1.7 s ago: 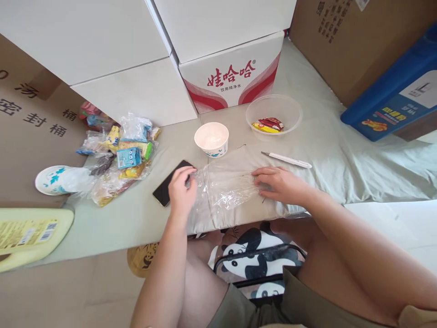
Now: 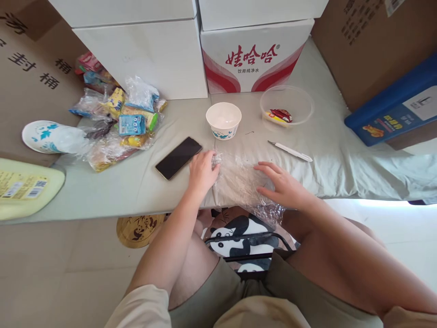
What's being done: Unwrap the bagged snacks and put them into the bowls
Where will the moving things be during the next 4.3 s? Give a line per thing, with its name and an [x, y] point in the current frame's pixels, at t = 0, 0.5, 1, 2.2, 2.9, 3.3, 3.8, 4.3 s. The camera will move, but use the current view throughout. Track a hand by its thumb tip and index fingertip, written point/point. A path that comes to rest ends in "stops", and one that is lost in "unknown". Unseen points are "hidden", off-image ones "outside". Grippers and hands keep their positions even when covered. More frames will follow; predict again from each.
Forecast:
clear plastic bag: [244, 185] [248, 183] [251, 167] [256, 164] [249, 168] [253, 157] [203, 140] hidden
left hand: [216, 165]/[217, 156] [223, 159]/[215, 144] [244, 166]/[246, 157] [241, 167]/[243, 161] [232, 165]/[229, 155] [258, 173]/[253, 160] [202, 137]/[195, 139] [239, 127]/[238, 122]
right hand: [258, 188]/[251, 170] [259, 177]/[261, 178] [261, 166]/[263, 160] [261, 168]/[262, 168] [264, 169]/[268, 156] [257, 169]/[262, 173] [254, 159]/[248, 158] [251, 167]/[241, 170]

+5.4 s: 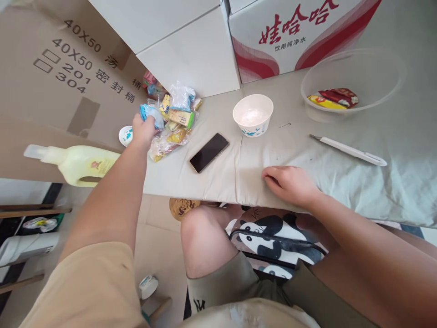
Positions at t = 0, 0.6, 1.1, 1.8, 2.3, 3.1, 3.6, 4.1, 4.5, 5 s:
blue snack packets: [152, 115] [285, 157] [280, 150] [269, 156] [275, 158] [278, 169] [281, 175] [281, 175] [282, 173] [296, 160]
clear plastic bag: [152, 115] [285, 157] [280, 149] [269, 155] [273, 157] [271, 162] [273, 166] [271, 166] [268, 163] [282, 159]
white utility knife: [349, 150] [346, 144] [330, 131] [330, 164] [374, 156] stops
left hand: [158, 114]/[153, 114] [282, 153]/[269, 144] [274, 143]/[269, 135] [254, 150]/[259, 143] [270, 154]/[269, 154] [262, 144]/[259, 149] [266, 149]/[261, 147] [269, 155]/[265, 150] [256, 144]/[250, 146] [249, 152]/[254, 144]
right hand: [269, 177]/[265, 182] [348, 155]/[349, 140] [344, 143]/[333, 138] [348, 168]/[338, 163] [309, 175]/[300, 164] [303, 177]/[293, 165] [299, 180]/[281, 170] [298, 180]/[287, 174] [305, 173]/[295, 175] [347, 158]/[329, 155]

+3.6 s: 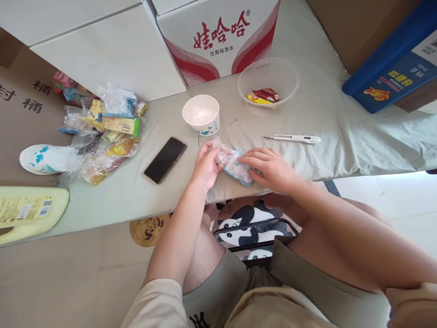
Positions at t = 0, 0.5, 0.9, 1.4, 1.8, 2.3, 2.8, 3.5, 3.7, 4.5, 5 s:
blue snack packets: [237, 168] [237, 168] [237, 165] [246, 152] [246, 153] [237, 154] [240, 154] [240, 153] [242, 153] [245, 157] [249, 156]
clear plastic bag: [229, 161] [228, 161] [223, 159] [235, 153] [239, 155] [234, 152] [236, 163] [233, 164] [235, 169] [235, 181] [238, 169]
left hand: [220, 147]/[215, 146] [224, 152]/[219, 148] [209, 143]/[205, 146] [206, 153]/[209, 144] [219, 156]/[218, 158] [206, 143]/[205, 147] [211, 166]/[214, 172] [223, 156]/[222, 151] [228, 161]/[229, 161] [226, 147]/[223, 158] [222, 145]/[216, 158]
right hand: [252, 169]/[236, 163] [251, 169]/[243, 166] [254, 161]/[248, 165] [279, 143]/[268, 143] [271, 147]/[269, 149] [271, 148]/[263, 147] [265, 166]/[258, 162] [250, 174]/[245, 172] [252, 171]/[242, 164] [245, 178]/[243, 151] [258, 169]/[250, 154]

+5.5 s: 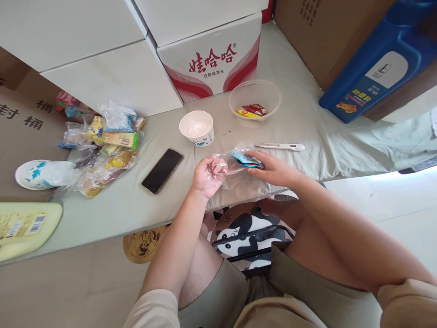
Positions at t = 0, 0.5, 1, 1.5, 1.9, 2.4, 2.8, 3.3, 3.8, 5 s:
blue snack packets: [246, 159] [254, 152] [252, 104] stops
clear plastic bag: [234, 171] [232, 179] [242, 173] [232, 177] [227, 182] [239, 169] [235, 165] [230, 155] [225, 162] [222, 160]
left hand: [216, 154]/[210, 169] [208, 157]/[204, 166] [207, 156]/[205, 164] [208, 174]/[205, 164] [179, 154]/[182, 156] [236, 198]/[239, 178] [223, 190]/[224, 175] [206, 176]/[212, 176] [195, 170]/[199, 173] [186, 161]/[187, 165]
right hand: [247, 170]/[241, 156] [256, 154]/[259, 161] [269, 119]/[270, 122] [251, 174]/[244, 169] [253, 174]/[246, 163] [256, 158]/[257, 138] [250, 179]/[241, 162] [262, 158]/[259, 160] [253, 170]/[250, 174] [249, 173]/[249, 173]

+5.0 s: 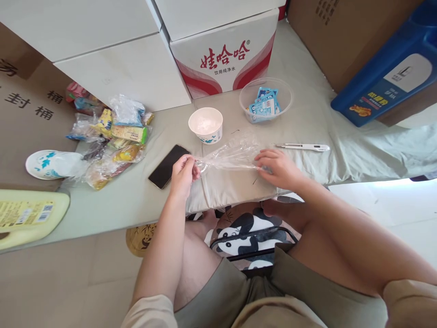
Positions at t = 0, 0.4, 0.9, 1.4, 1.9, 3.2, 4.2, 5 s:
clear plastic bag: [231, 158] [236, 163] [237, 175] [241, 182] [242, 167] [240, 184] [235, 167] [238, 167]
left hand: [196, 157]/[196, 161] [200, 159]/[201, 164] [205, 166]/[205, 153] [217, 163]/[212, 151] [240, 169]/[240, 167] [230, 174]/[230, 168] [218, 152]/[220, 155] [222, 161]/[220, 164]
right hand: [258, 173]/[258, 172] [270, 155]/[268, 154] [267, 181]/[254, 156] [249, 185]/[248, 186] [253, 170]/[248, 164] [248, 171]/[249, 147] [249, 159]/[246, 158] [254, 156]/[256, 164]

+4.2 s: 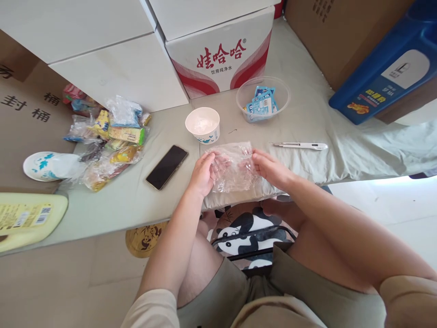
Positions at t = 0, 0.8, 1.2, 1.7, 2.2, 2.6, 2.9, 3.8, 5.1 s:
clear plastic bag: [232, 167] [235, 167] [231, 141] [196, 146] hidden hidden hidden hidden hidden
white utility knife: [301, 145] [301, 145] [301, 145] [301, 145] [301, 145] [301, 145] [301, 145] [301, 145] [240, 159]
bagged yellow-brown snack: [119, 158] [119, 158] [119, 158] [119, 158] [119, 158] [119, 163] [118, 166] [236, 154] [226, 156]
left hand: [215, 153]/[217, 155] [219, 162]/[216, 164] [231, 153]/[224, 147] [196, 141]/[190, 142] [218, 112]/[217, 109] [136, 140]/[129, 133] [138, 172]/[125, 161] [236, 157]/[228, 147] [232, 166]/[216, 151]
right hand: [245, 159]/[243, 158] [250, 156]/[253, 163] [241, 151]/[244, 151] [243, 151]/[240, 154] [245, 157]/[243, 164] [239, 176]/[240, 184] [225, 187]/[227, 194] [245, 154]/[249, 155] [245, 163]/[239, 159]

